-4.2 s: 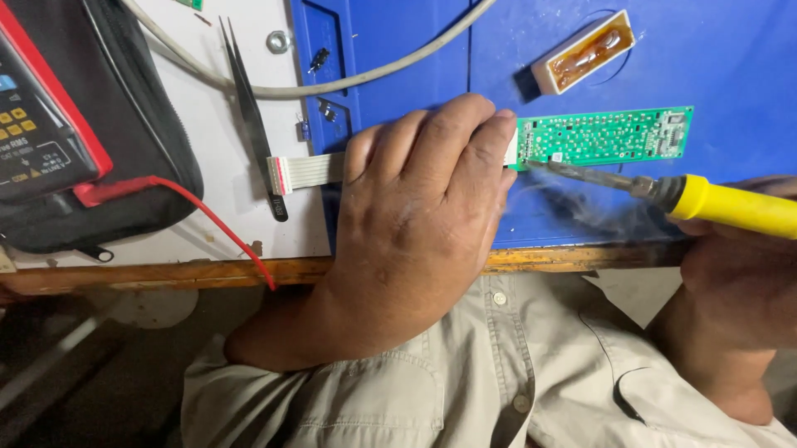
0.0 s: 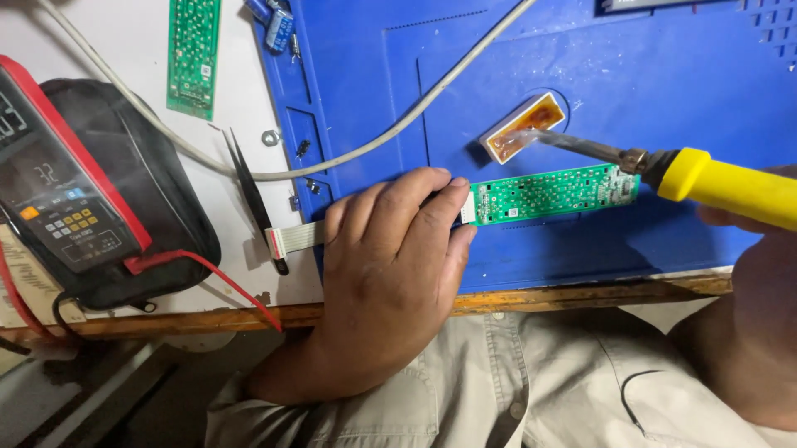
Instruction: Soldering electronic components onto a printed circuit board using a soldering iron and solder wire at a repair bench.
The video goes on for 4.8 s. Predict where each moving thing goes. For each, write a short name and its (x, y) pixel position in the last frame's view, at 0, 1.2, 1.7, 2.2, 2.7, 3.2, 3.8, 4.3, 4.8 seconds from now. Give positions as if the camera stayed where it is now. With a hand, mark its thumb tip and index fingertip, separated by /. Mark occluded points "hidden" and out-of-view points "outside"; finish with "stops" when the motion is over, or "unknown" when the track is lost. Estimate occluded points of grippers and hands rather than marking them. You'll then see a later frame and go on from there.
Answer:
yellow-handled soldering iron: (682, 174) hidden (743, 201) (681, 214) stops

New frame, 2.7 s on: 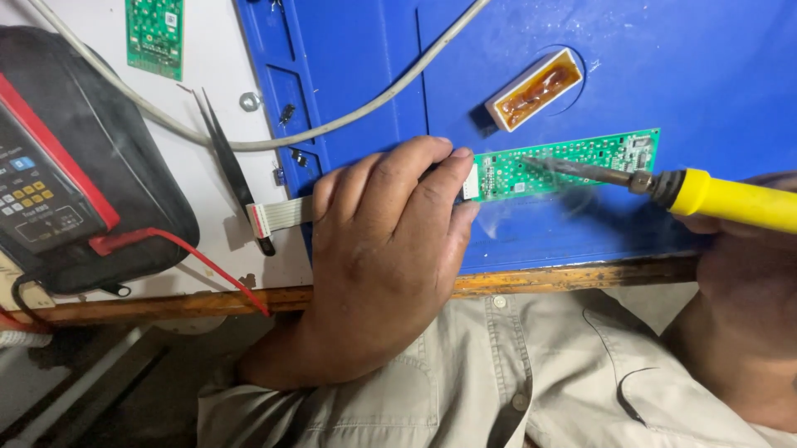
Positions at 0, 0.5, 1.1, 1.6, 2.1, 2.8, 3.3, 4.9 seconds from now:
yellow-handled soldering iron: (691, 193) (689, 193) (688, 193) (688, 194) (688, 197) (700, 196) (711, 155) (721, 145)
right hand: (736, 188)/(772, 249) (726, 197)/(775, 207) (720, 184)/(708, 219) (737, 195)/(750, 215) (751, 202)/(715, 215) (733, 195)/(720, 212) outside/(796, 177) (747, 152)/(754, 194)

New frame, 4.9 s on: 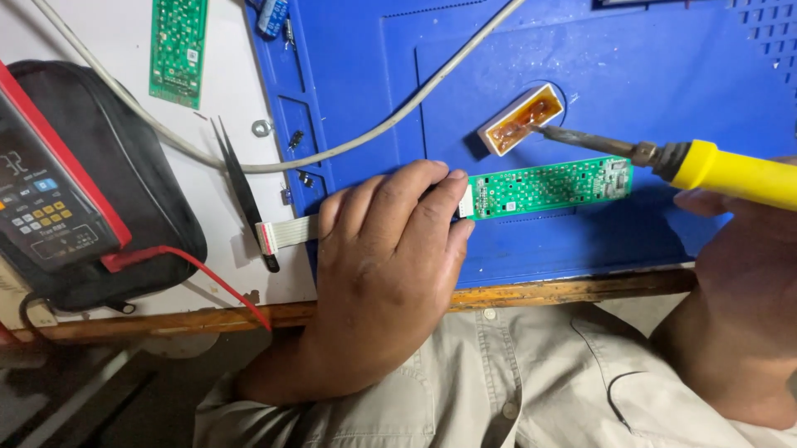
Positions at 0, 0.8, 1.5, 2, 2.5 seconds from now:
yellow-handled soldering iron: (695, 165) (686, 186) (676, 209) (634, 208) (613, 208)
long green circuit board with ribbon cable: (548, 188) (548, 181) (550, 183) (563, 186) (567, 184)

